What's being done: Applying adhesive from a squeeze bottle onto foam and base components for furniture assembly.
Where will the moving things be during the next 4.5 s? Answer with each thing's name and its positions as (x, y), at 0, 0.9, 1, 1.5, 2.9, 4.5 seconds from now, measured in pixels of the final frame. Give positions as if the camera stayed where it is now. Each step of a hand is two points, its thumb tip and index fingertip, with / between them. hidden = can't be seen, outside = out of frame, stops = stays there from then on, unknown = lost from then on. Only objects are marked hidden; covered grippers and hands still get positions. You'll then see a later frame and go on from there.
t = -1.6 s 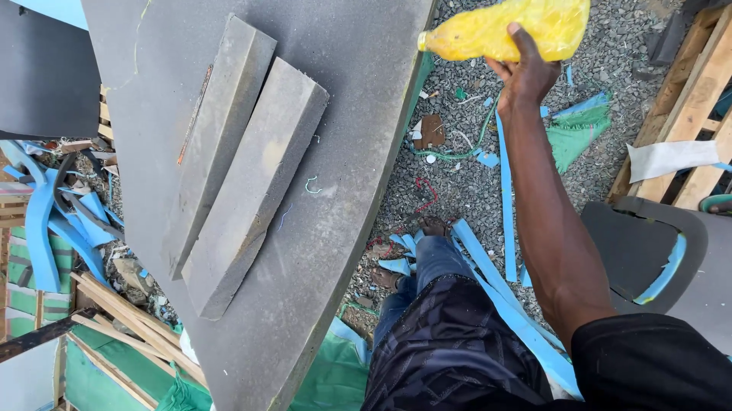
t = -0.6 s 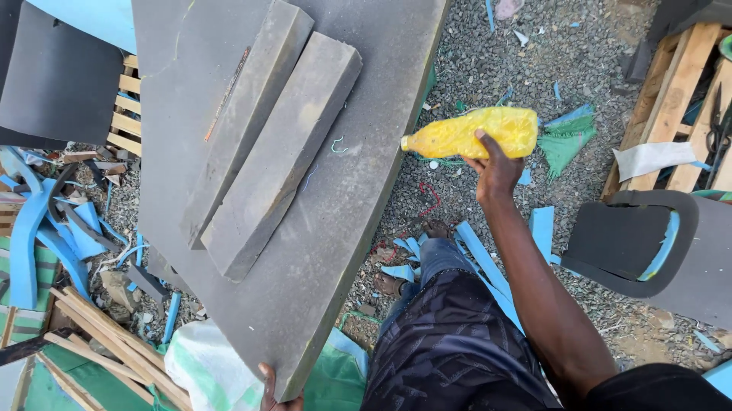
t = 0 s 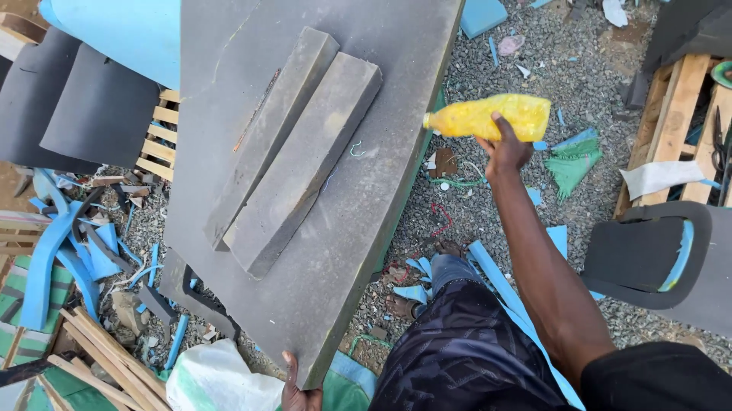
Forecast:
yellow glue squeeze bottle: (492, 118) (493, 119) (490, 116) (475, 201) (494, 137) (463, 201)
large grey foam sheet: (307, 131) (306, 134) (306, 133) (312, 130) (314, 133) (334, 125)
left hand: (285, 353)/(294, 341) (297, 348)/(305, 341) (296, 349)/(305, 341) (303, 348)/(314, 335) (298, 347)/(303, 334) (315, 303)/(311, 296)
right hand: (492, 116)/(509, 125) (495, 117)/(514, 127) (493, 114)/(510, 126) (483, 201)/(497, 196) (497, 133)/(510, 140) (469, 196)/(475, 194)

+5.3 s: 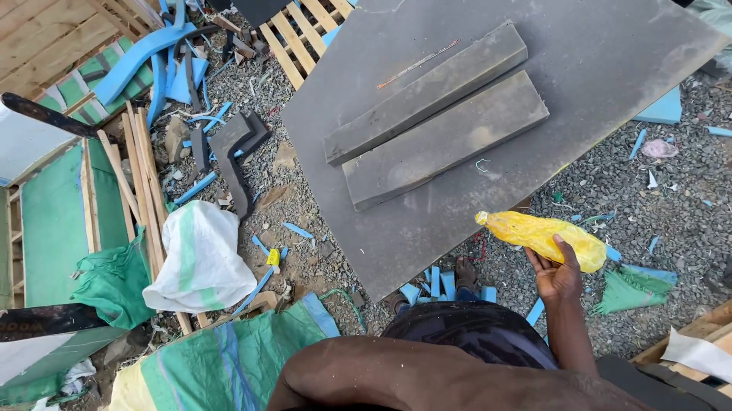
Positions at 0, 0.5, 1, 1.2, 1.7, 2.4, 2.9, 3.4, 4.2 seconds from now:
yellow glue squeeze bottle: (543, 237) (540, 238) (532, 242) (534, 246) (573, 240) (713, 93) outside outside outside
right hand: (558, 238)/(555, 240) (555, 238)/(551, 239) (548, 241)/(546, 244) (555, 245)/(549, 249) (608, 238)/(592, 231) outside outside outside outside

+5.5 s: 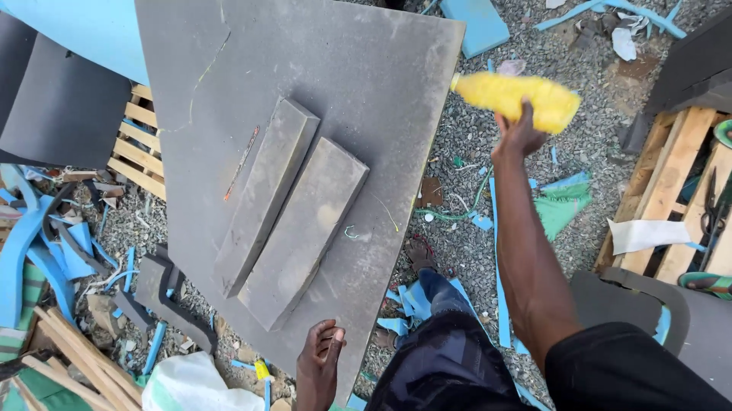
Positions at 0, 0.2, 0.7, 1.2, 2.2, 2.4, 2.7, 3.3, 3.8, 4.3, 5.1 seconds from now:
yellow glue squeeze bottle: (517, 98) (494, 158) (488, 174) (475, 240) (441, 271) (449, 245) (459, 206) (491, 204) (540, 203) (463, 231) (424, 279)
wide grey foam strip: (304, 233) (304, 233) (304, 233) (304, 233) (304, 233) (304, 233) (304, 233) (308, 224) (312, 232) (318, 268) outside
left hand: (339, 332)/(333, 325) (337, 336)/(333, 329) (332, 357)/(330, 344) outside/(298, 401) (284, 410)/(287, 390) (278, 360)/(297, 344) (273, 275)/(293, 265) (299, 218)/(277, 211) (308, 231)/(280, 218) (328, 284)/(303, 268) outside
right hand: (522, 104)/(533, 118) (502, 152)/(519, 163) (492, 179)/(508, 195) (477, 241)/(492, 247) (455, 265)/(458, 267) (468, 241)/(467, 246) (477, 198)/(476, 207) (511, 191)/(505, 205) (564, 197)/(555, 209) (482, 223)/(478, 231) (434, 272)/(438, 273)

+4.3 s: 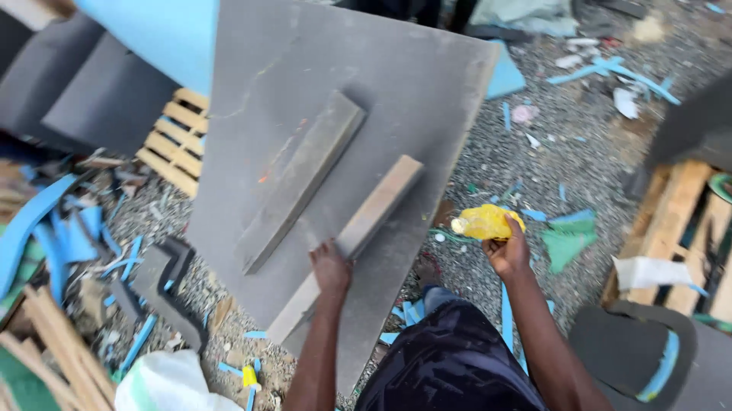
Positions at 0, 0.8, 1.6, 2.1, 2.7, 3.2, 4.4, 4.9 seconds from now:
yellow glue squeeze bottle: (488, 223) (450, 259) (461, 216) (468, 214) (462, 218) (452, 221) (417, 274) (429, 256)
wide grey foam strip: (345, 248) (33, 398) outside (123, 404) (121, 392) (312, 364) (424, 320) (411, 339)
left hand: (354, 263)/(333, 244) outside outside outside outside (329, 349)/(295, 343) (289, 401)/(230, 366) (303, 395)/(279, 366)
right hand: (508, 214)/(501, 225) (463, 249)/(464, 256) (474, 210)/(468, 209) (481, 204)/(473, 206) (474, 209)/(464, 211) (468, 215)/(451, 190) (412, 263)/(415, 271) (428, 244)/(426, 248)

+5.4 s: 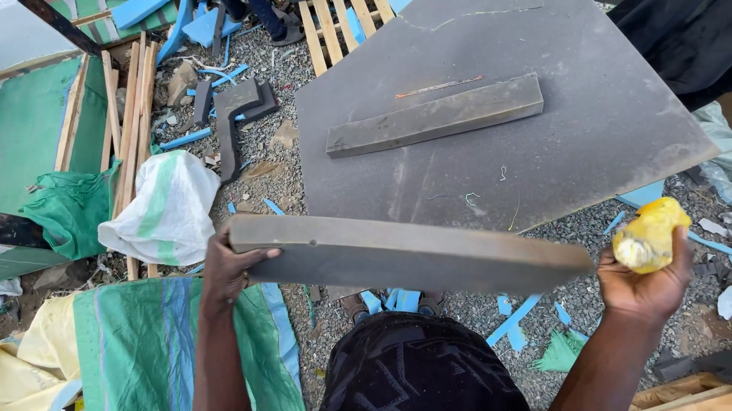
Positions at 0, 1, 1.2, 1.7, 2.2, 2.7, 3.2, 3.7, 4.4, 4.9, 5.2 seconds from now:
yellow glue squeeze bottle: (651, 234) (510, 186) (468, 172) (438, 165) (456, 161) (467, 156) (469, 163) (460, 168) (469, 161) (468, 161) (461, 169)
wide grey foam strip: (406, 252) (349, 199) (351, 201) (343, 216) (355, 208) (347, 205) (353, 195) (356, 201) (369, 206) stops
left hand: (277, 258)/(261, 222) (326, 239)/(299, 206) (332, 239)/(310, 209) (338, 246)/(321, 216) (345, 244)/(332, 214) (348, 235)/(333, 199) (352, 229)/(335, 193) (351, 235)/(333, 200) (353, 247)/(336, 215) (347, 250)/(340, 220) (347, 252)/(337, 220)
right hand: (676, 231)/(660, 215) (503, 190)/(524, 174) (455, 182)/(487, 156) (428, 173)/(455, 140) (446, 168)/(470, 141) (457, 163)/(480, 132) (457, 170)/(492, 132) (454, 166)/(481, 140) (460, 163)/(482, 146) (461, 160)/(482, 147) (456, 170)/(476, 156)

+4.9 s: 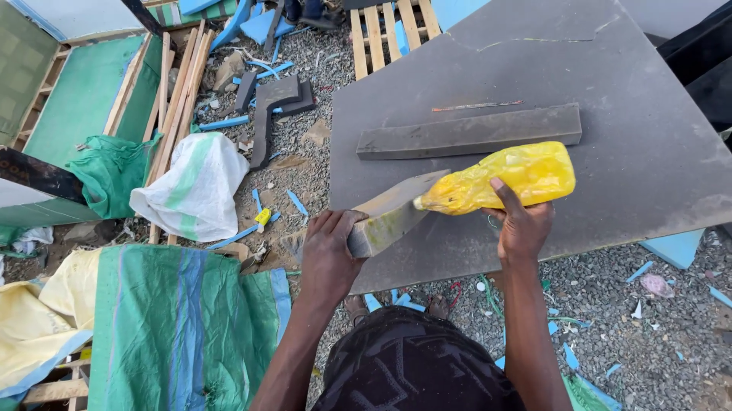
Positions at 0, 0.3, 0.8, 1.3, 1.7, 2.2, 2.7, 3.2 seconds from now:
yellow glue squeeze bottle: (500, 180) (492, 188) (495, 189) (541, 205) (526, 196) (503, 188) (508, 184) (514, 183)
wide grey foam strip: (395, 213) (395, 213) (392, 208) (367, 213) (372, 211) (370, 219) (381, 224) (389, 226)
left hand: (367, 248)/(365, 218) (366, 251)/(362, 218) (368, 246)/(353, 214) (324, 248)/(295, 206) (341, 235)/(311, 196) (341, 243)/(311, 206) (348, 249)/(321, 211) (356, 250)/(334, 208)
right hand: (494, 178)/(516, 169) (487, 187)/(508, 177) (491, 192)/(514, 185) (544, 199)/(560, 202) (527, 192)/(550, 191) (492, 184)/(520, 183) (496, 184)/(522, 181) (507, 179)/(527, 181)

